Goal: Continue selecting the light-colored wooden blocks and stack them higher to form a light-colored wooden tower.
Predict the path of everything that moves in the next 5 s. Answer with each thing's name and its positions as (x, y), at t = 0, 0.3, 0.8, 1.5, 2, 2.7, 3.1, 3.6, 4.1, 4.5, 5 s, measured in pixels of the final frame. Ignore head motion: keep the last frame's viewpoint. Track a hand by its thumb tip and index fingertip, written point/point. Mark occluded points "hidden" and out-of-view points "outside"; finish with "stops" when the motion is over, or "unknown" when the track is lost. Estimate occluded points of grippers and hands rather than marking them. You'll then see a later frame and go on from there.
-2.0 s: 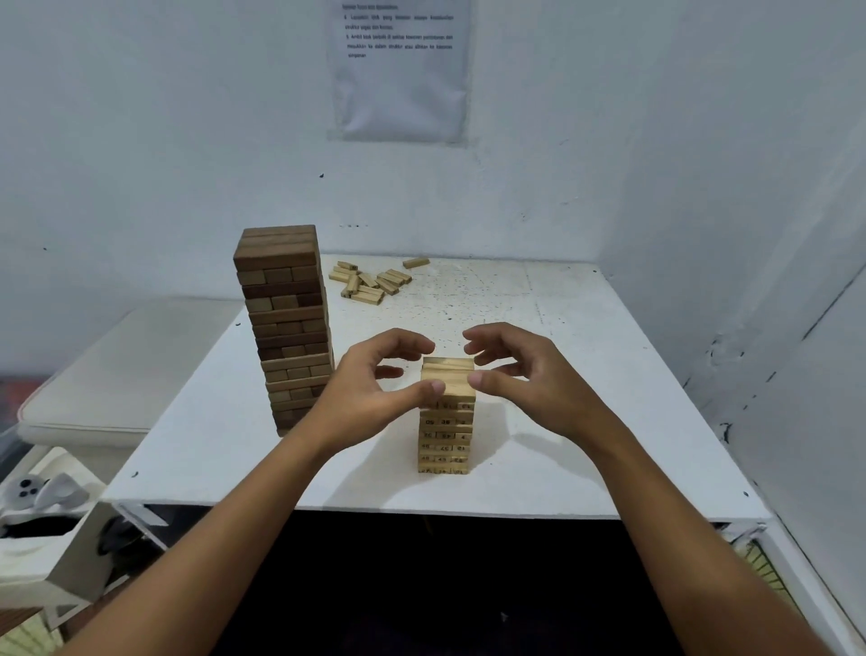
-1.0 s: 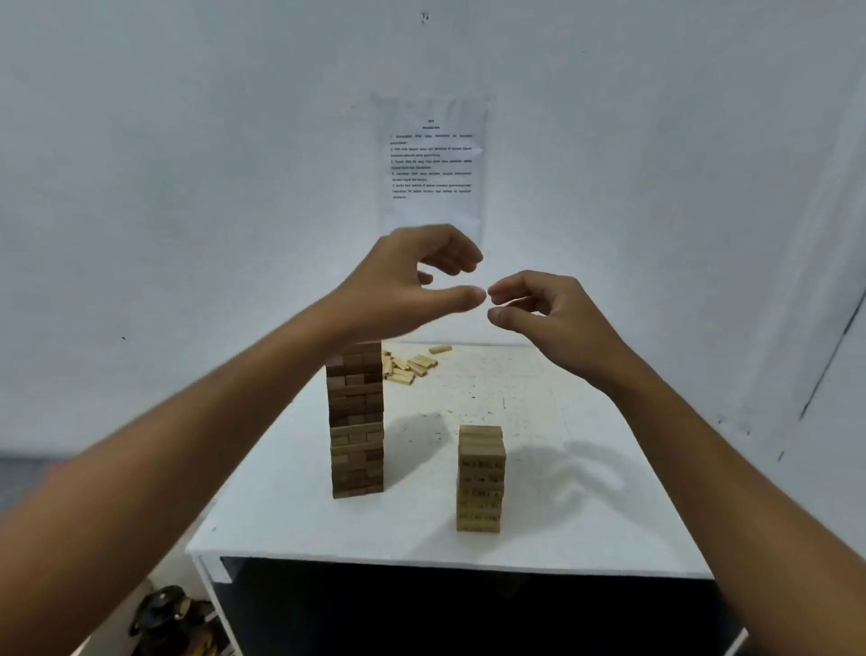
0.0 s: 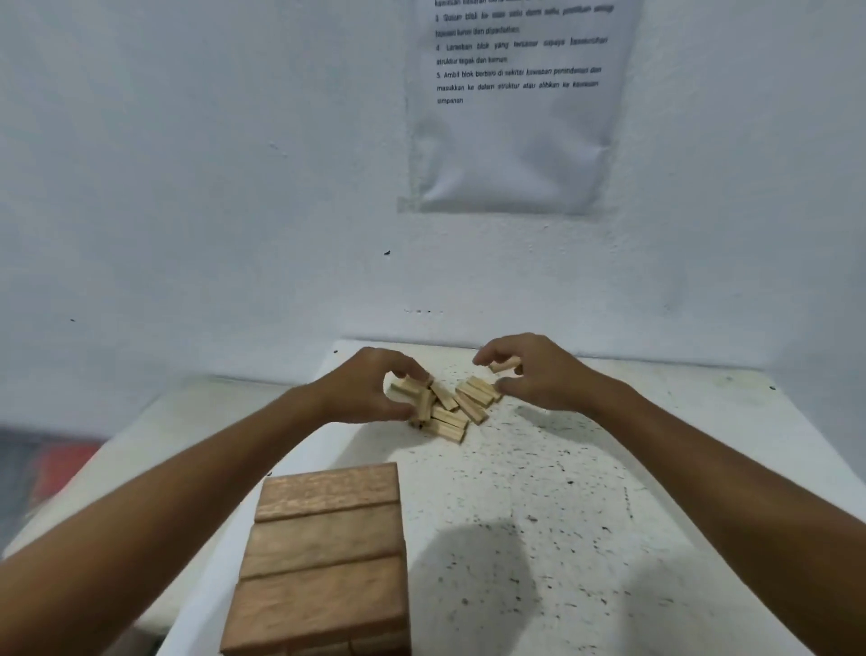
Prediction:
light wooden block: (424, 404) (424, 412) (414, 407) (403, 413) (377, 338) (837, 520) outside outside outside outside outside
pair of light wooden blocks: (479, 391) (475, 391) (469, 392) (468, 397) (481, 367) (747, 485) outside outside outside outside outside
light wooden block: (470, 407) (473, 412) hidden hidden (495, 405) stops
left hand: (418, 416)/(427, 383) (420, 431)/(430, 403) (414, 428)/(424, 389) (407, 438)/(413, 401) (370, 368)/(377, 331) outside outside outside outside outside outside
right hand: (497, 385)/(474, 366) (491, 427)/(458, 414) (467, 413)/(445, 375) (471, 414)/(462, 392) (479, 391)/(461, 366) (752, 544)/(731, 528) outside outside outside outside outside

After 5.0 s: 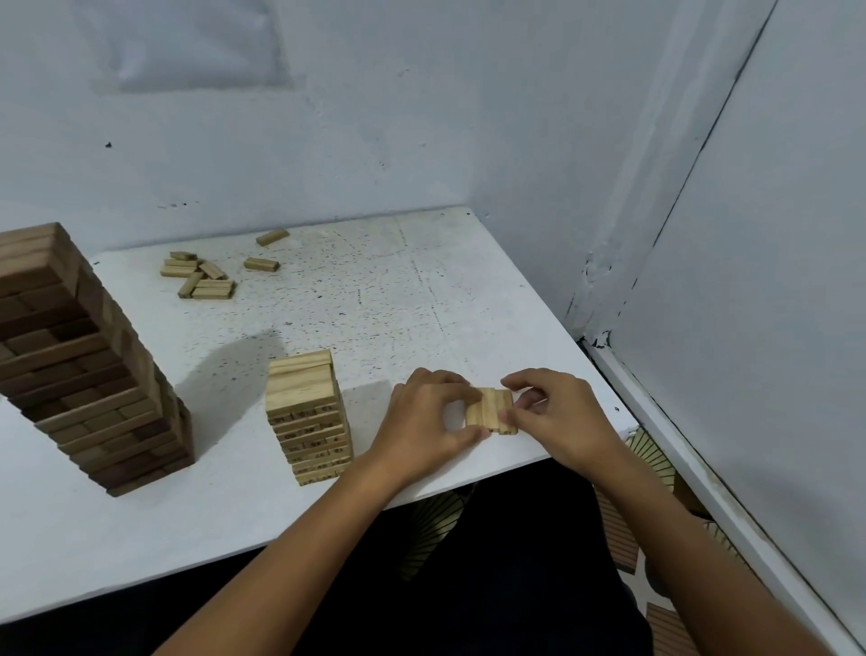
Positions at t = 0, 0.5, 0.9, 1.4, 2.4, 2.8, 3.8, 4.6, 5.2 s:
light wooden block: (474, 410) (474, 408) (477, 410) (456, 355) (272, 377) stops
pair of light wooden blocks: (498, 410) (499, 408) (501, 410) (486, 351) (306, 368) stops
left hand: (489, 425)/(483, 387) (492, 431)/(482, 356) (500, 439)/(487, 369) (484, 384)/(470, 308) (303, 401)/(272, 329) (302, 403)/(274, 330) (308, 404)/(290, 329) (310, 407)/(290, 338) (230, 265)/(240, 236)
right hand: (503, 410)/(499, 381) (502, 435)/(495, 360) (500, 437)/(494, 367) (491, 382)/(471, 306) (307, 396)/(284, 329) (306, 398)/(282, 327) (310, 397)/(282, 319) (310, 396)/(280, 313) (283, 273)/(264, 225)

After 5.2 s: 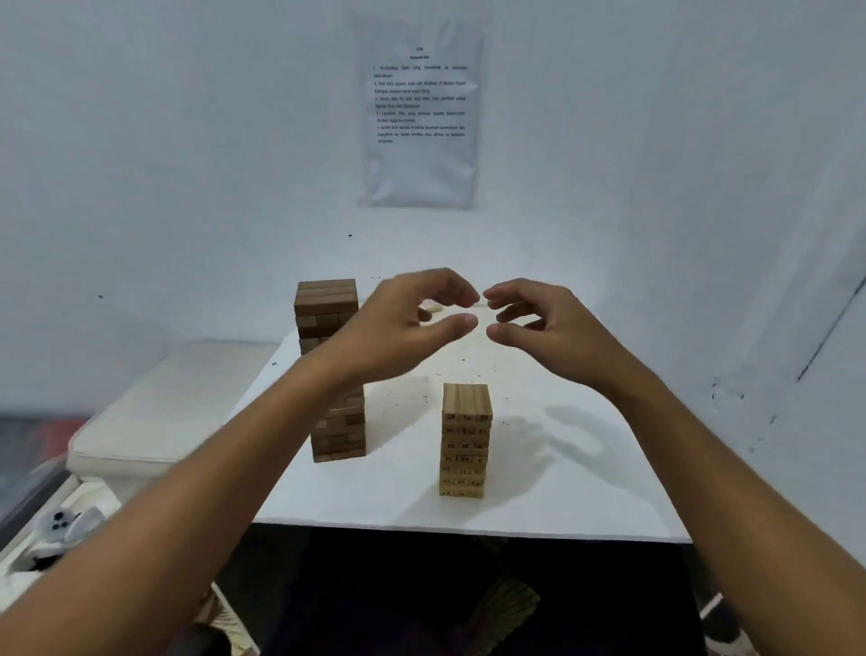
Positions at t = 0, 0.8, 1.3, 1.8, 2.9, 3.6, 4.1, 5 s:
light wooden block: (372, 331) (372, 331) (372, 331) (367, 333) (322, 218) (566, 352) (580, 473) (585, 484)
light wooden block: (421, 326) (421, 326) (414, 321) (399, 306) (405, 235) (599, 344) (616, 481) (618, 493)
light wooden block: (387, 324) (387, 324) (387, 324) (387, 324) hidden hidden hidden (601, 487)
left hand: (475, 314)/(479, 299) (327, 218)/(331, 216) (356, 342)/(372, 326) (367, 332)/(368, 339) (319, 231)/(323, 212) (565, 358)/(574, 345) (582, 464)/(586, 465) (604, 507)/(594, 470)
right hand: (488, 326)/(482, 296) (406, 230)/(402, 218) (410, 317)/(410, 311) (395, 310)/(393, 307) (405, 233)/(411, 239) (593, 325)/(604, 344) (603, 456)/(617, 473) (620, 477)/(617, 468)

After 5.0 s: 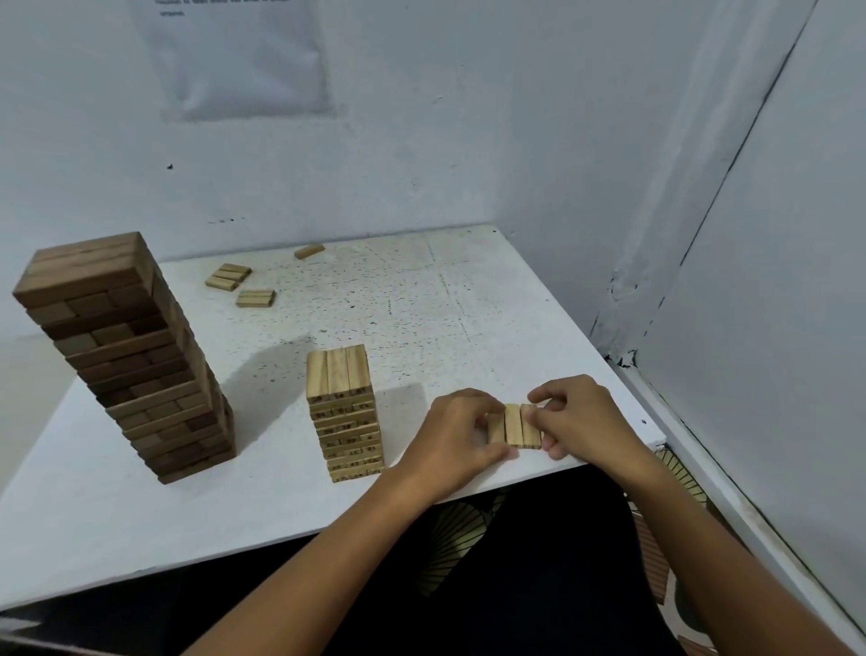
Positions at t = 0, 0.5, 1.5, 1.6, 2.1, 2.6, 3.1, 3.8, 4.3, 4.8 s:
light wooden block: (497, 427) (501, 411) (510, 405) (510, 405) (508, 406) (508, 407) (520, 405) (395, 309) (333, 338) (329, 348)
light wooden block: (532, 426) (522, 436) (515, 435) (514, 435) (511, 435) (512, 434) (524, 432) (400, 342) (333, 367) (329, 378)
light wooden block: (514, 425) (512, 424) (513, 419) (513, 419) (510, 420) (511, 421) (522, 418) (397, 326) (334, 352) (329, 363)
left hand: (518, 448)/(505, 408) (521, 448)/(510, 377) (464, 368)/(468, 340) (473, 364)/(472, 341) (507, 448)/(498, 371) (501, 435)/(491, 374) (510, 432)/(508, 380) (390, 344)/(375, 274) (324, 370)/(312, 308) (324, 381)/(307, 315)
right hand: (532, 409)/(529, 399) (518, 425)/(537, 426) (571, 372)/(547, 334) (564, 367)/(543, 336) (533, 446)/(518, 373) (524, 445)/(517, 371) (537, 443)/(526, 377) (417, 351)/(407, 281) (351, 375)/(340, 309) (350, 384)/(336, 315)

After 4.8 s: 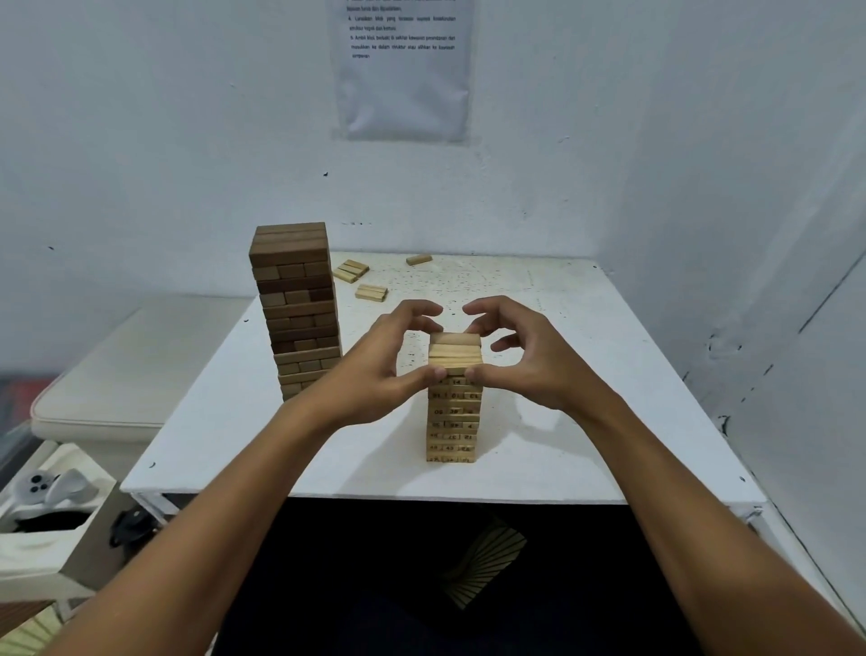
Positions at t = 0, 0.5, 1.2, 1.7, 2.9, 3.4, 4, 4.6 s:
left hand: (448, 366)/(440, 309) (449, 371)/(442, 312) (460, 382)/(426, 316) (461, 379)/(424, 320) (375, 74)/(375, 58) (307, 191)/(315, 188) (366, 275)/(340, 262) (350, 267)/(339, 274)
right hand: (467, 374)/(463, 314) (466, 377)/(463, 312) (475, 360)/(473, 324) (473, 360)/(470, 323) (440, 153)/(440, 118) (402, 187)/(398, 181) (418, 262)/(410, 268) (412, 261)/(408, 257)

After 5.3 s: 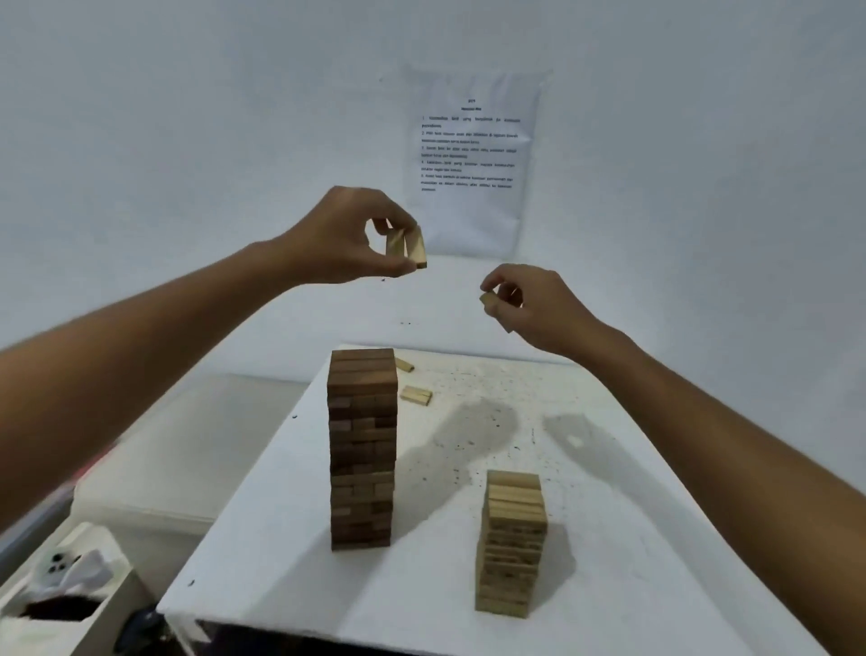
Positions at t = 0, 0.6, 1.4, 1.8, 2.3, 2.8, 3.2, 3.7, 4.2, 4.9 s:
pair of light wooden blocks: (407, 246) (721, 525) (674, 626) (672, 624) (673, 627) (684, 619) (675, 538) (532, 487) (512, 487) (512, 493)
light wooden block: (489, 300) (744, 484) (704, 631) (702, 635) (708, 638) (719, 629) (714, 547) (561, 491) (539, 489) (540, 496)
left hand: (418, 270)/(413, 232) (737, 561)/(726, 509) outside/(675, 591) outside/(674, 580) outside/(676, 554) outside/(685, 558) (702, 578)/(686, 480) (547, 517)/(541, 434) (522, 513)/(517, 431) (522, 517)/(518, 437)
right hand: (486, 296)/(484, 294) (729, 459)/(731, 453) (698, 609)/(692, 592) (704, 632)/(692, 591) outside/(689, 569) (701, 655)/(699, 558) (695, 579)/(695, 473) (548, 518)/(547, 435) (527, 512)/(523, 436) (528, 518)/(522, 439)

